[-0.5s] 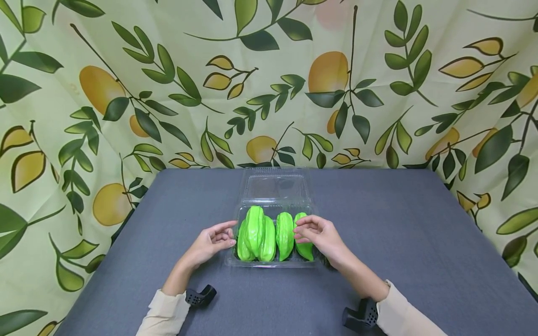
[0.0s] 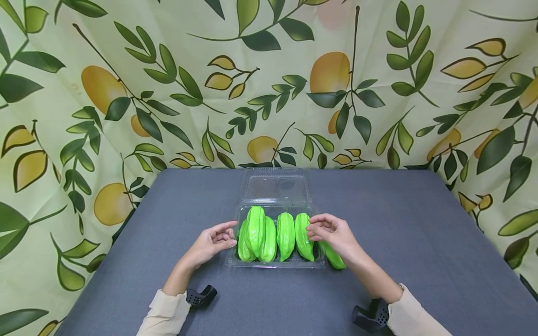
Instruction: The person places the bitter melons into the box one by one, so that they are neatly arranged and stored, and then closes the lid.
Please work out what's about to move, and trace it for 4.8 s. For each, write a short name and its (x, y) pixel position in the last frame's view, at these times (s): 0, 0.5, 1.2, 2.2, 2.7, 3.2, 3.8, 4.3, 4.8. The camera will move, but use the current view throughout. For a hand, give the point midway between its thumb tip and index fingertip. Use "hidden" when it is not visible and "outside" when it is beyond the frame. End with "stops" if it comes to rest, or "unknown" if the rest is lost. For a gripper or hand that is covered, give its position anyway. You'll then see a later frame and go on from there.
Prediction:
green bitter melon: (334, 254) (334, 254) (334, 254) (331, 245) (332, 245) (335, 241) (339, 237) (338, 233) (333, 230)
right hand: (312, 226) (326, 223) (337, 228) (336, 241) (335, 242) (339, 240) (345, 234) (346, 229) (340, 226)

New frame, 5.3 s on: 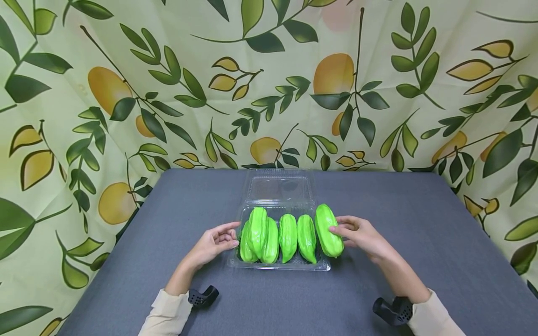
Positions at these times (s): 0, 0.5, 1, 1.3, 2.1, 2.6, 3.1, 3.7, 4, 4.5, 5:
green bitter melon: (329, 231) (319, 229) (308, 231) (303, 231) (298, 231) (304, 231) (317, 231) stops
clear plastic box with hinged lid: (278, 230) (278, 230) (278, 230) (278, 230) (278, 230) (283, 230) (295, 230) stops
right hand: (336, 226) (326, 224) (315, 226) (309, 226) (304, 224) (315, 223) (339, 214) (340, 204) (339, 200) (338, 196) (335, 195)

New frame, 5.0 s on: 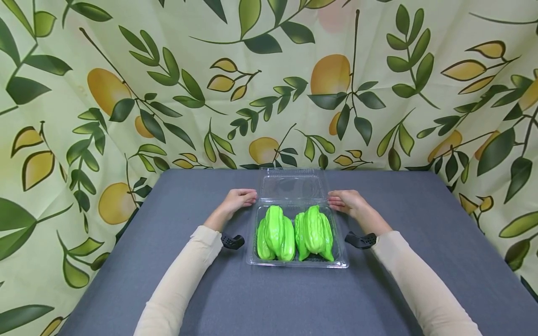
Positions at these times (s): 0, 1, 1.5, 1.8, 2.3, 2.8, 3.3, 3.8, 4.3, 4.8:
left hand: (257, 194) (259, 191) (259, 191) (258, 190) (257, 191) (257, 188) (256, 173) (254, 175) (254, 181) (253, 187)
right hand: (333, 194) (334, 193) (334, 193) (335, 191) (335, 192) (336, 195) (338, 194) (341, 184) (342, 182) (346, 184)

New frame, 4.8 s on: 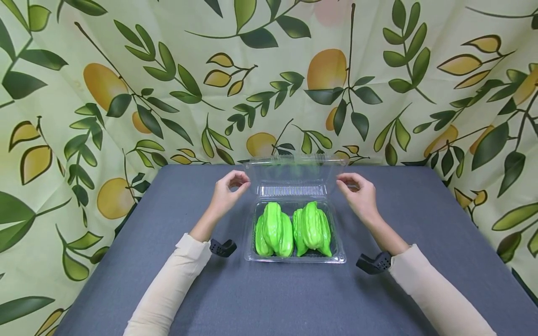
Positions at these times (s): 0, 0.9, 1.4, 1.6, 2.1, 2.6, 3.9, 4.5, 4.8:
left hand: (250, 182) (250, 193) (250, 200) (250, 202) (250, 208) (251, 217) (254, 225) stops
right hand: (341, 179) (355, 181) (356, 194) (357, 197) (356, 204) (357, 212) (352, 241) stops

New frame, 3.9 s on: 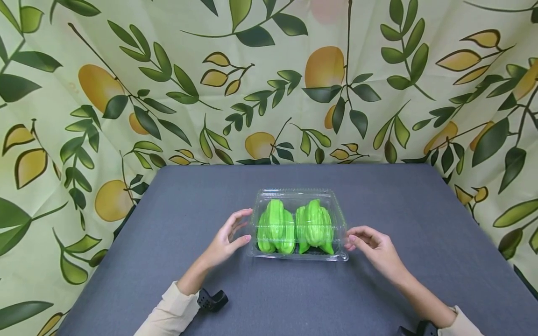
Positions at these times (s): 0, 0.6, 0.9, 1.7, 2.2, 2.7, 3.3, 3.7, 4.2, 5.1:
clear plastic box with hinged lid: (298, 224) (298, 220) (298, 219) (297, 217) (297, 216) stops
left hand: (253, 226) (256, 226) (257, 226) (255, 228) (255, 233) (259, 240) stops
right hand: (352, 240) (350, 240) (349, 239) (348, 238) (347, 237) (343, 243) stops

